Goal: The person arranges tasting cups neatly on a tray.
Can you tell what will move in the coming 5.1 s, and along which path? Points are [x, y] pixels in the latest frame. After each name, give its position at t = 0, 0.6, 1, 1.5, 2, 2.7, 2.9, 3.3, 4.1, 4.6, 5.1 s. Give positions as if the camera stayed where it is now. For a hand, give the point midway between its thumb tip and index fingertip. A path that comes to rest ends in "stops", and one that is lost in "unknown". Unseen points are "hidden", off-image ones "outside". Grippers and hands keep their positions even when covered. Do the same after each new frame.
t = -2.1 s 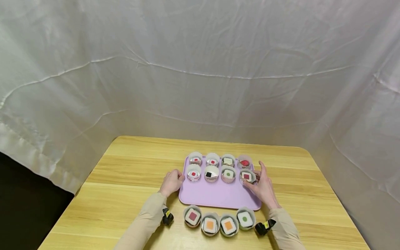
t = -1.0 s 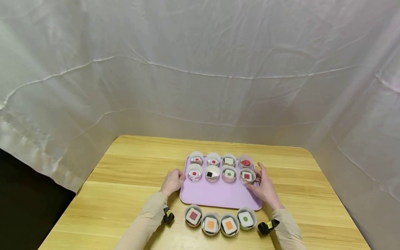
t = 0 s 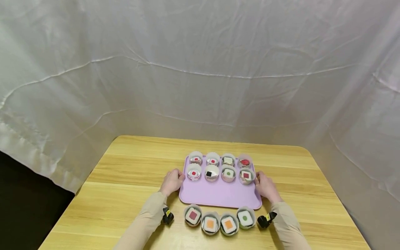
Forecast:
cup with dark red square sushi: [193, 216] [193, 216] [193, 216] [193, 216] [193, 216] [193, 216] [193, 216] [193, 216] [193, 213] [191, 206] [192, 197]
left hand: [184, 176] [183, 176] [183, 176] [192, 189] [197, 206] [197, 217] [197, 218] [197, 220] [197, 216] [197, 208] [197, 197]

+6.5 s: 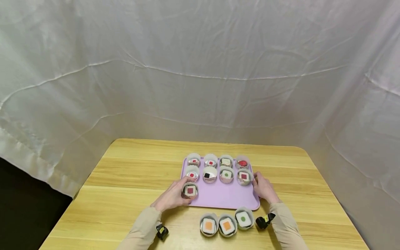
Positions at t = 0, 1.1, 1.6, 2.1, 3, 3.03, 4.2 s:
left hand: [194, 191] [194, 189] [193, 189] [192, 189] [196, 192] [196, 193] [205, 215]

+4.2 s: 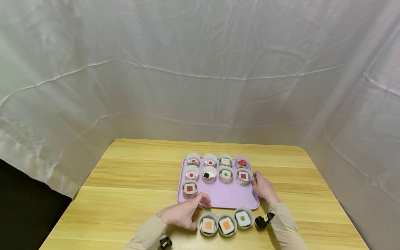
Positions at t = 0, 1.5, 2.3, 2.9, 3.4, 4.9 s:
cup with orange square sushi: [208, 225] [208, 225] [205, 210] [207, 196] [208, 192] [207, 189]
left hand: [204, 214] [210, 223] [208, 210] [209, 196] [211, 191] [210, 184]

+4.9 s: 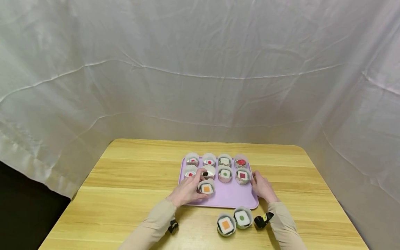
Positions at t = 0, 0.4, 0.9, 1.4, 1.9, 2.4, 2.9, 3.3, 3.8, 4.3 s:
left hand: [209, 184] [209, 182] [208, 181] [195, 166] [180, 165] [179, 169] [181, 172] stops
right hand: [252, 178] [252, 178] [252, 178] [252, 178] [252, 178] [253, 178] [253, 178] [252, 178] [254, 174] [240, 178]

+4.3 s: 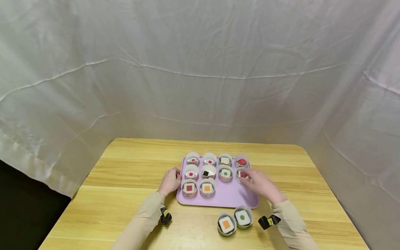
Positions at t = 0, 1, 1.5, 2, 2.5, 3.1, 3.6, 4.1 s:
cup with orange square sushi: [226, 224] [226, 224] [226, 224] [226, 225] [225, 224] [226, 214] [229, 200] [227, 190]
right hand: [241, 177] [219, 224] [222, 232] [224, 235] [223, 235] [224, 221] [227, 203] [226, 190]

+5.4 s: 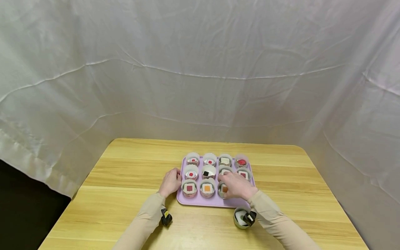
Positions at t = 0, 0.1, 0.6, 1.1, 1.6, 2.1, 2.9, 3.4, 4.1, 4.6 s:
right hand: [224, 190] [223, 190] [223, 189] [223, 187] [225, 187] [232, 198] [236, 217] [236, 222] [237, 223] [238, 219]

